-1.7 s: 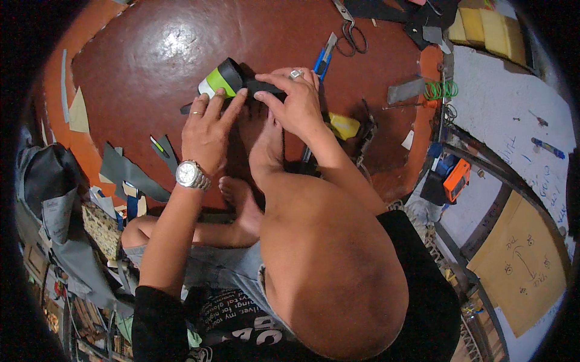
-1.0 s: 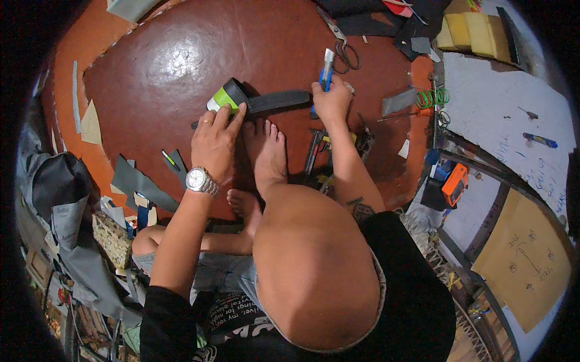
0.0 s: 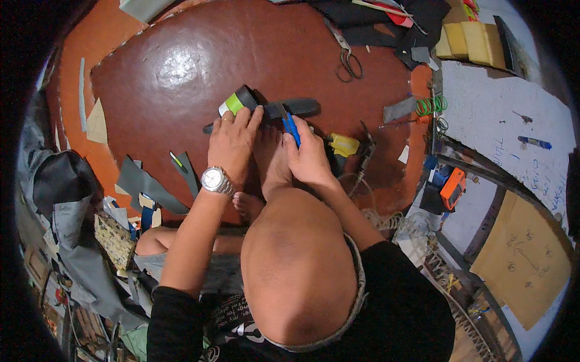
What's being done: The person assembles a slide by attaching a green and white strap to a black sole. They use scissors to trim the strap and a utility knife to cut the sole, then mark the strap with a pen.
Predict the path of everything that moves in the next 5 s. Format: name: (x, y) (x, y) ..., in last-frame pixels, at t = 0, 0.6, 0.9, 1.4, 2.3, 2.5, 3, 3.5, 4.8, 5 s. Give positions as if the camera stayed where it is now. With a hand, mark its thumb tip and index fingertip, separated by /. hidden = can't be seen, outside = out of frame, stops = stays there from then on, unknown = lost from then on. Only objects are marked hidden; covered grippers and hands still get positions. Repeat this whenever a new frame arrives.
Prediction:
black slide sandal with green and white strap: (264, 110) (262, 111) (262, 109) (253, 106) (253, 106) (252, 106) (250, 106) (252, 104) stops
blue utility knife: (291, 128) (282, 130) (282, 129) (355, 114) stops
blue marker pen: (535, 142) (535, 142) (535, 142) (535, 142) (537, 140) (538, 140) (472, 175) hidden hidden hidden
left hand: (244, 132)/(259, 106) (240, 134)/(255, 110) (236, 140)/(253, 111) (226, 138)/(235, 116) (222, 134)/(230, 115) (221, 136)/(229, 117) (227, 133)/(231, 115) (218, 135)/(227, 115) (226, 143)/(229, 113) (231, 142)/(233, 113)
right hand: (287, 134)/(292, 115) (282, 136)/(279, 106) (283, 137)/(280, 108) (407, 107)/(409, 106) (531, 131)/(529, 140) (536, 130)/(533, 140) (491, 161)/(487, 169) (416, 199)/(416, 202) (371, 236)/(375, 238) (372, 236)/(376, 237)

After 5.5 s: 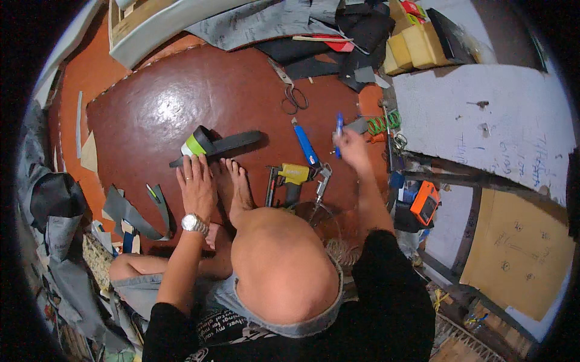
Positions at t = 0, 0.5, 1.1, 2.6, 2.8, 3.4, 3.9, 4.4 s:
blue marker pen: (339, 132) (313, 109) stops
thin silver pen with blue tip: hidden hidden (266, 122) (240, 127) (241, 126) (234, 137) (234, 136) (225, 140)
left hand: (209, 177)/(201, 155) (213, 180)/(207, 156) (212, 175)/(206, 153) (213, 171)/(211, 144) stops
right hand: (339, 135)/(343, 134) (377, 113)/(379, 115) (258, 120)/(254, 113) (225, 130)/(227, 128) (227, 128)/(229, 125) (223, 138)/(222, 133) (223, 138)/(222, 133) (222, 142)/(219, 138)

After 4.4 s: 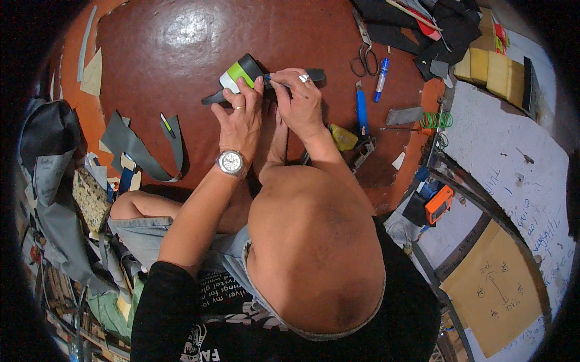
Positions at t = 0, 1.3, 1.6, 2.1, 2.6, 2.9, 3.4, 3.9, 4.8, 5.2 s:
black slide sandal with green and white strap: (261, 83) (267, 79) (266, 80) (266, 83) (234, 74) (233, 69) (251, 70) (273, 75) (272, 82) (273, 81)
blue utility knife: (362, 109) (362, 109) (362, 109) (362, 109) (362, 109) (362, 109) (362, 109) (347, 96) (279, 113) (277, 113)
thin silver pen with blue tip: (283, 83) (292, 90) (291, 89) (366, 84) (413, 84) stops
left hand: (250, 109)/(257, 80) (244, 83)/(246, 54) (252, 94)/(235, 51) (241, 100)/(235, 68) (194, 68)/(213, 49) (241, 78)/(202, 59) (229, 96)/(228, 66) (253, 103)/(244, 83) (245, 108)/(244, 98) (245, 108)/(245, 94)
right hand: (276, 83)/(275, 78) (279, 89)/(283, 85) (278, 87)/(281, 83) (352, 74)/(353, 69) (382, 75)/(387, 69) (362, 48)/(377, 43) (387, 119)/(392, 121) (340, 108)/(345, 99) (290, 129)/(279, 102) (287, 128)/(279, 101)

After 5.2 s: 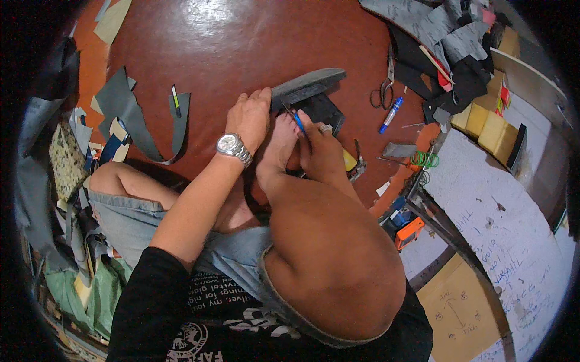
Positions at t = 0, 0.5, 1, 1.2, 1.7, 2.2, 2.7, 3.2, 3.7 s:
blue utility knife: (298, 121) (301, 122) (302, 120) (306, 119) (309, 122) (310, 124) (310, 122) (293, 119) (281, 116)
right hand: (300, 138)/(300, 110) (299, 138)/(299, 110) (299, 144)/(298, 112) (300, 140)/(298, 112) (300, 140)/(298, 115) (302, 142)/(300, 115) (300, 140)/(299, 115) (302, 129)/(303, 105) (308, 127)/(307, 104)

